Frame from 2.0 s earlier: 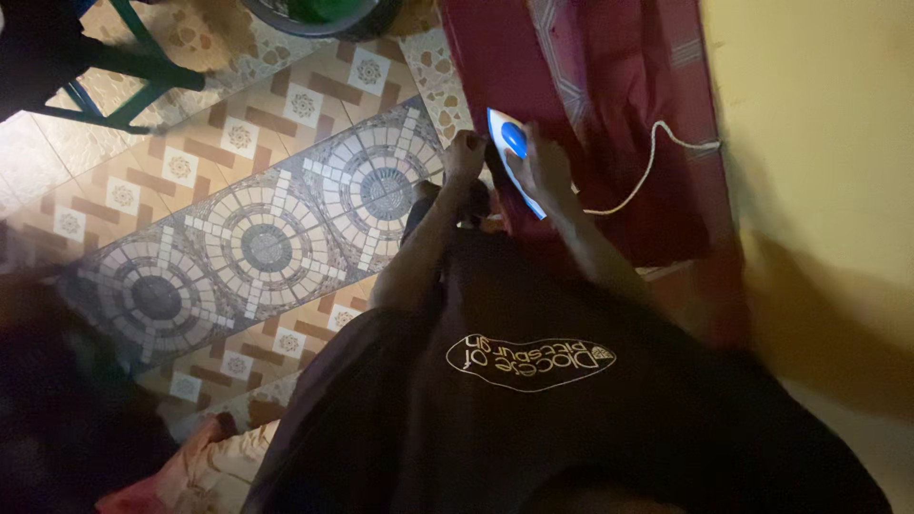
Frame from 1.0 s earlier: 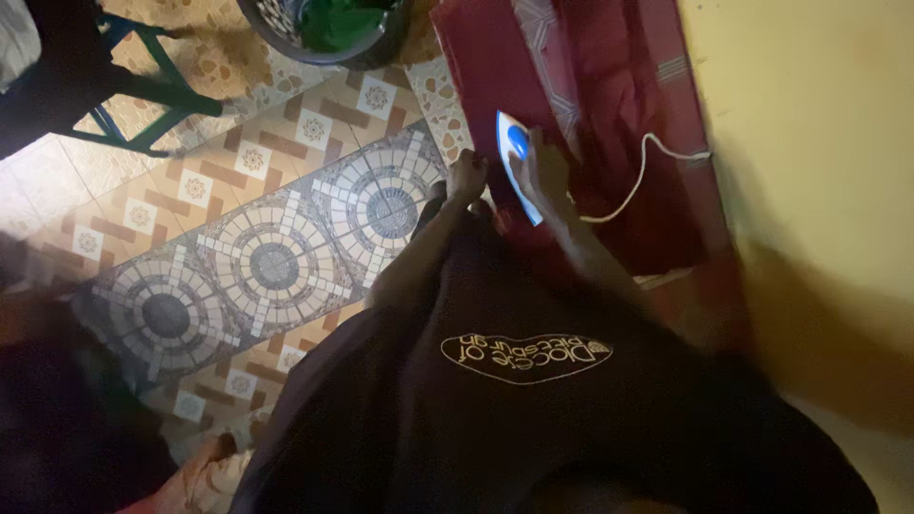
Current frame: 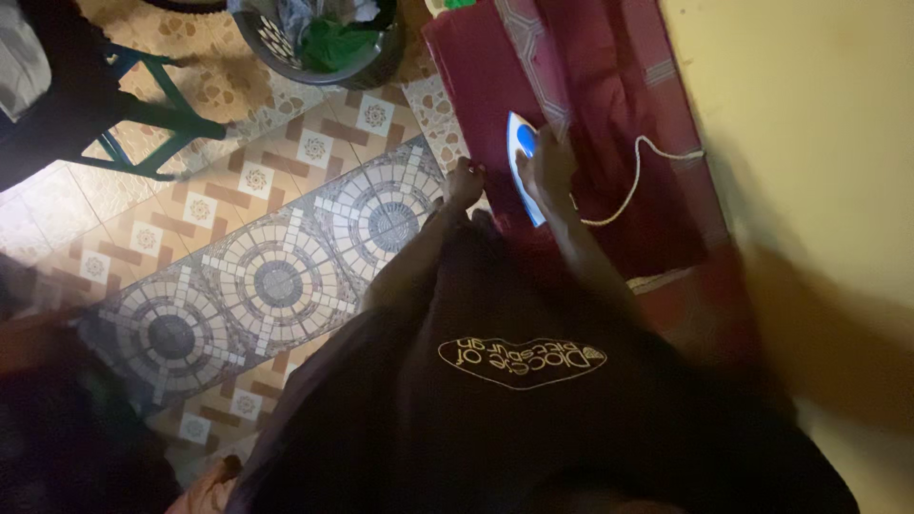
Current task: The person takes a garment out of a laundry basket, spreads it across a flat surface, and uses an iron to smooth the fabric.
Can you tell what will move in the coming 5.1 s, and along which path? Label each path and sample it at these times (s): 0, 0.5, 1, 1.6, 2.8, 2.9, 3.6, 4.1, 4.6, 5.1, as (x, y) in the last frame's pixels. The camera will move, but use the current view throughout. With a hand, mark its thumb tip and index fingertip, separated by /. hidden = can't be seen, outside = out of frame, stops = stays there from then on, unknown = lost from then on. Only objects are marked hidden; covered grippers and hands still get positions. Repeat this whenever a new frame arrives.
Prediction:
blue and white iron: (528, 166) (529, 166) (518, 165) (505, 141) (529, 150) (526, 145) (523, 147) (521, 129) (527, 123) (525, 132)
left hand: (482, 165)/(472, 163) (482, 164)/(472, 162) (480, 163)/(470, 160) (482, 165)/(471, 163) (470, 85)/(459, 94) (466, 73)/(453, 78) (501, 163)/(484, 167) (493, 178)/(482, 178) (488, 171)/(479, 171) (483, 169)/(476, 168)
right hand: (515, 144)/(539, 119) (518, 152)/(540, 132) (504, 153)/(523, 132) (495, 130)/(514, 107) (516, 139)/(542, 110) (513, 132)/(535, 107) (511, 133)/(529, 114) (509, 120)/(528, 103) stops

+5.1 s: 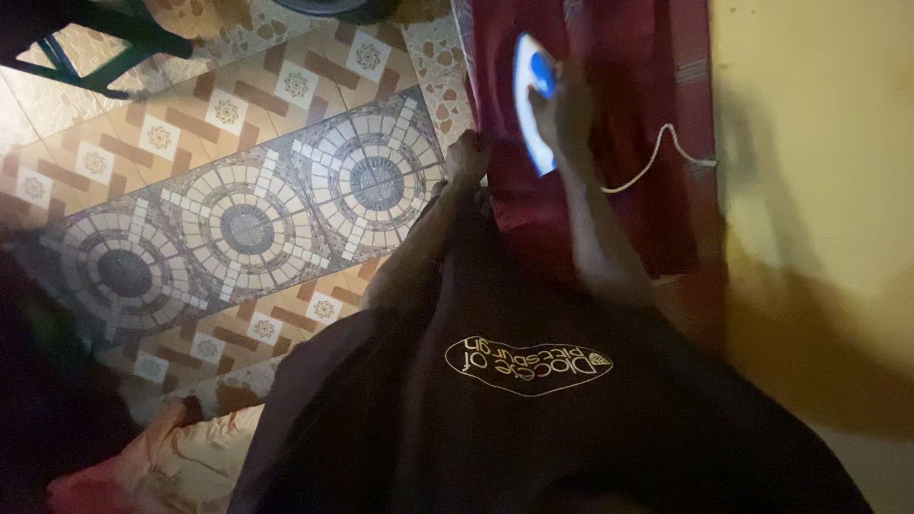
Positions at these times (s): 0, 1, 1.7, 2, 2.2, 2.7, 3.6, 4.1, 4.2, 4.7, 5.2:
blue and white iron: (538, 103) (527, 93) (536, 105) (534, 99) (537, 134) (543, 143) (550, 122) (552, 141) (574, 132) (699, 85) (697, 103)
maroon trousers: (588, 151) (590, 158) (586, 149) (586, 149) (586, 148) (587, 147) (583, 143) (579, 148) (582, 148) (570, 151) (562, 164)
left hand: (486, 136)/(477, 134) (490, 102)/(480, 95) (480, 99)/(470, 102) (479, 98)/(468, 98) (478, 98)/(468, 100) (485, 93)/(472, 90) (496, 68)/(476, 62) (498, 142)/(479, 133) (494, 141)/(478, 136) (487, 145)/(477, 143) (485, 149)/(466, 146)
right hand: (527, 85)/(553, 66) (518, 76)/(545, 55) (530, 87)/(554, 66) (527, 87)/(552, 65) (530, 122)/(551, 100) (534, 126)/(554, 103) (536, 112)/(560, 90) (540, 126)/(563, 107) (561, 124)/(585, 105) (686, 92)/(726, 86) (688, 103)/(739, 104)

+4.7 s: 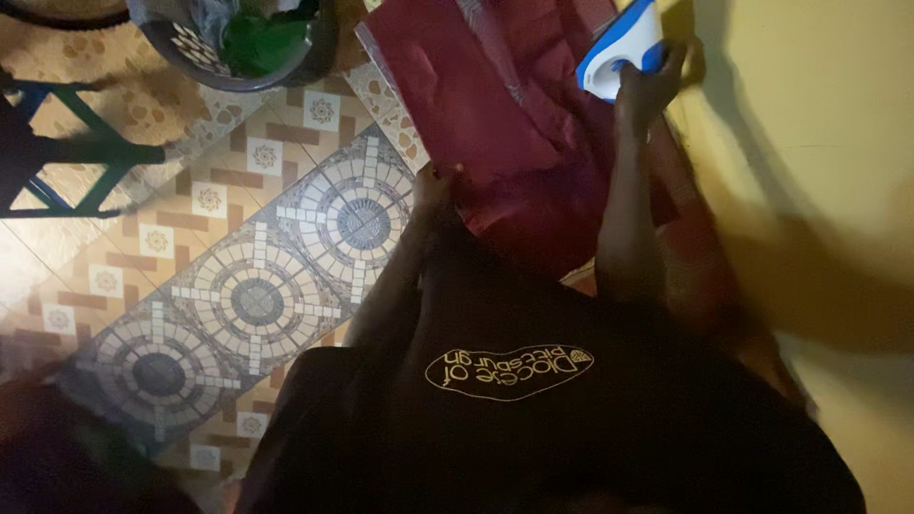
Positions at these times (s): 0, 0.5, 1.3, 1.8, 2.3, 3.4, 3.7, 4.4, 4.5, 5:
blue and white iron: (623, 53) (630, 69) (628, 56) (628, 56) (628, 56) (628, 56) (628, 56) (627, 104) (616, 133) (662, 127)
maroon trousers: (537, 148) (534, 163) (536, 149) (544, 156) (536, 164) (536, 159) (519, 163) stops
left hand: (458, 166)/(449, 167) (458, 170)/(441, 173) (469, 206)/(463, 200) (461, 218)/(455, 222) (453, 218)/(445, 214) (507, 154)/(497, 135) (512, 170)/(500, 135) (509, 121)/(491, 124) (511, 118)/(497, 121) (520, 133)/(498, 109)
right hand: (626, 62)/(661, 46) (632, 71)/(682, 57) (494, 147)/(507, 125) (500, 157)/(509, 138) (516, 174)/(539, 149) (597, 166)/(603, 164) (591, 96)/(622, 76) (614, 122)/(629, 125) (603, 150)/(620, 149) (659, 145)/(670, 141)

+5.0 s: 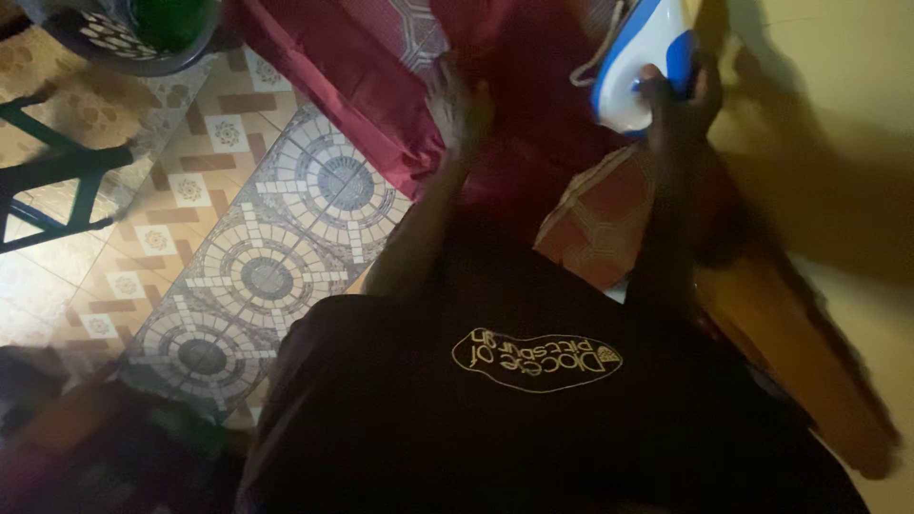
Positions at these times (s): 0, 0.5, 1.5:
blue and white iron: (644, 64) (727, 43) (582, 101)
maroon trousers: (494, 111) (513, 102) (499, 105)
left hand: (490, 77)/(460, 54) (599, 102)/(593, 67) (565, 177)/(572, 157)
right hand: (653, 68)/(666, 58) outside (555, 96)/(578, 63)

